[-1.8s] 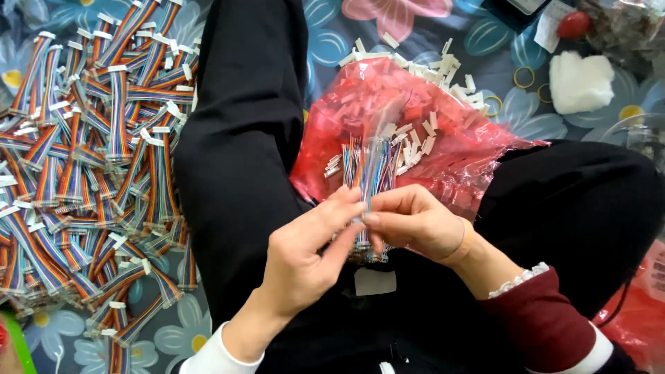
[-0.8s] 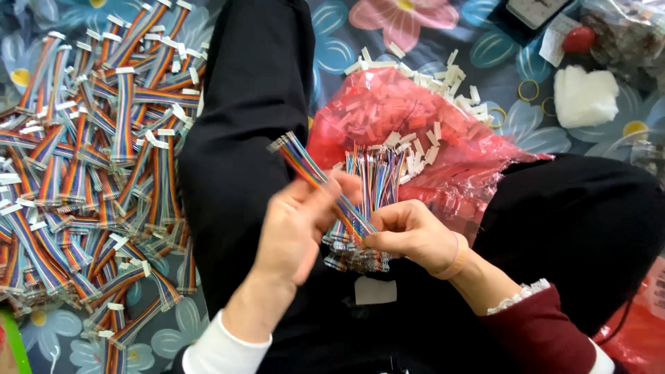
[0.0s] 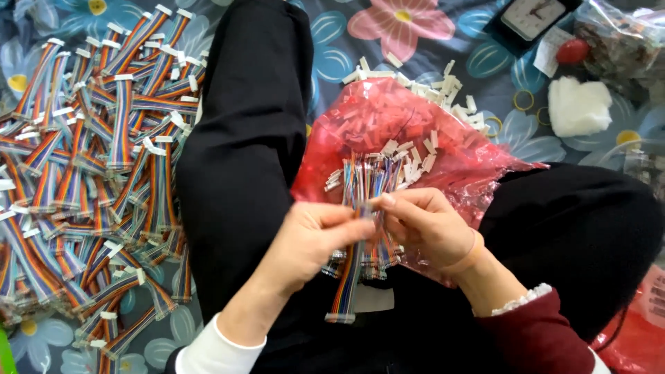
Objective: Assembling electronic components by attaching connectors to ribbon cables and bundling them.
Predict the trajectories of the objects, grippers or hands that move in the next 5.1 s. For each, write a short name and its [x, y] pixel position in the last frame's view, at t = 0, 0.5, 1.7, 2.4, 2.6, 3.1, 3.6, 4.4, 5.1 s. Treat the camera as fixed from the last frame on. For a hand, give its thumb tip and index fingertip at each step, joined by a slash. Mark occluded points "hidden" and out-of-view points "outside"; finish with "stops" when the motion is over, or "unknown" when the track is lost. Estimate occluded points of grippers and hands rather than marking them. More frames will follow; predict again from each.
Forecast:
rainbow ribbon cable: [350, 265] [356, 271] [352, 277] [339, 254] [326, 258] [319, 266] [324, 263] [308, 261] [303, 259]
small white connector: hidden hidden hidden [385, 218] [372, 207] [369, 229] stops
left hand: [374, 230]/[374, 227] [389, 240]/[388, 239] [383, 248]/[384, 243] [367, 216]/[374, 215] [359, 218]/[364, 218] [363, 242]/[368, 243] [371, 252]/[377, 253] [355, 251]/[359, 254] [353, 247]/[356, 252]
right hand: [384, 196]/[369, 212] [377, 210]/[372, 216] [373, 213]/[375, 231] [387, 206]/[365, 181] [379, 215]/[364, 188] [371, 241]/[366, 232] [366, 239]/[359, 233] [373, 234]/[360, 226] [371, 237]/[360, 225]

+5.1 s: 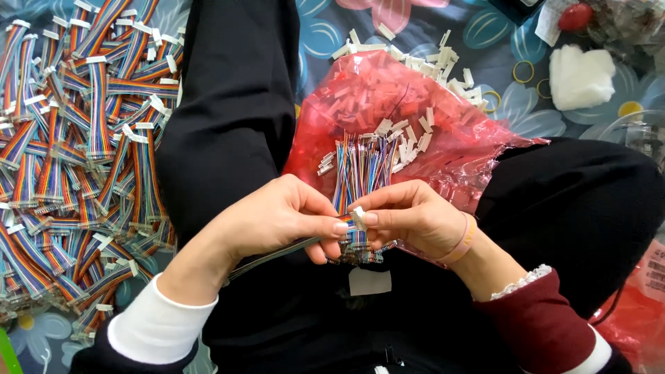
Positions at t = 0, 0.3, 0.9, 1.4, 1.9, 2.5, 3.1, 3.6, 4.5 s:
rainbow ribbon cable: [294, 247] [293, 247] [339, 215] [340, 216] [342, 211] [338, 208] [310, 200] hidden hidden
small white connector: [359, 213] [357, 213] [354, 208] [355, 210] [356, 205] [361, 201] [328, 190] hidden hidden
left hand: [345, 234]/[349, 239] [345, 235]/[349, 240] [350, 230]/[349, 240] [341, 229]/[347, 242] [349, 221]/[348, 241] [351, 211]/[338, 223] [315, 208]/[324, 214] [319, 179]/[319, 163] [333, 142]/[324, 131]
right hand: [364, 222]/[353, 210] [363, 221]/[352, 210] [357, 215]/[353, 208] [353, 214]/[352, 208] [356, 211]/[353, 204] [361, 205]/[359, 199] [356, 205]/[352, 199] [407, 164]/[411, 125] [399, 140]/[407, 122]

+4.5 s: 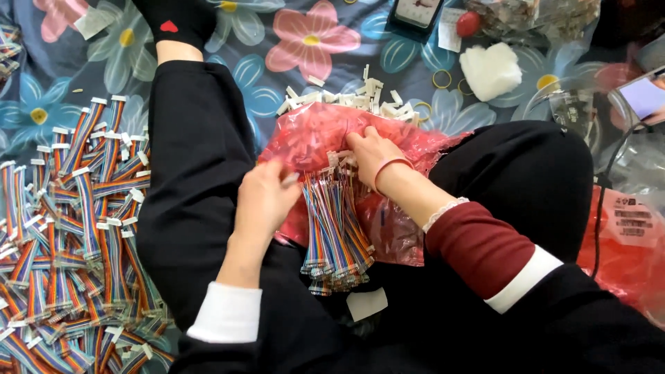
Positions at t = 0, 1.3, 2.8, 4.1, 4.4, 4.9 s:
rainbow ribbon cable: hidden hidden hidden [328, 197] [306, 213] [306, 198]
handful of white connectors: hidden [360, 142] [399, 184] [365, 235] [367, 256] [360, 241]
left hand: [293, 185]/[283, 177] [342, 150]/[346, 128] [338, 262]/[323, 234] [312, 247]/[328, 225] [314, 232]/[319, 237] [330, 241]/[343, 234]
right hand: [355, 166]/[357, 148] [343, 114]/[350, 131] [394, 138]/[391, 155] [330, 251]/[365, 256] [331, 238]/[349, 263] [330, 260]/[332, 262]

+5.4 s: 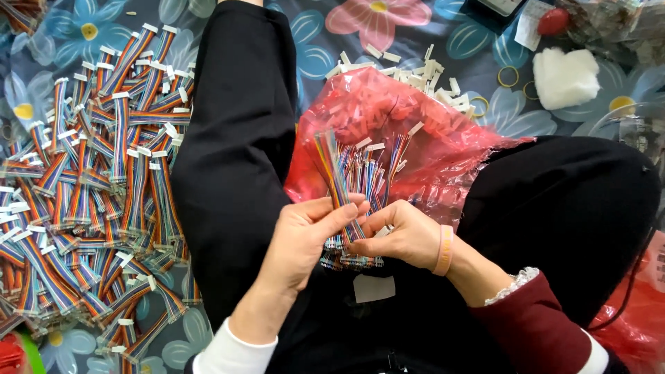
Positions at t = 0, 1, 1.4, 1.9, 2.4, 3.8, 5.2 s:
rainbow ribbon cable: [339, 190] [350, 258] [348, 261] [346, 257] [337, 253] [335, 253] [301, 248]
handful of white connectors: [382, 233] [410, 199] [408, 198] [402, 199] [407, 195] [393, 219] [400, 215]
left hand: [357, 207]/[360, 197] [373, 218]/[376, 221] [375, 221]/[376, 227] [375, 219]/[380, 221] [369, 210]/[374, 214] [369, 218]/[374, 219] [348, 234]/[349, 239]
right hand: [351, 247]/[360, 249] [364, 193]/[352, 198] [369, 196]/[365, 202] [359, 204]/[357, 205] [371, 187]/[367, 194] [368, 197]/[367, 204] [368, 222]/[361, 213]

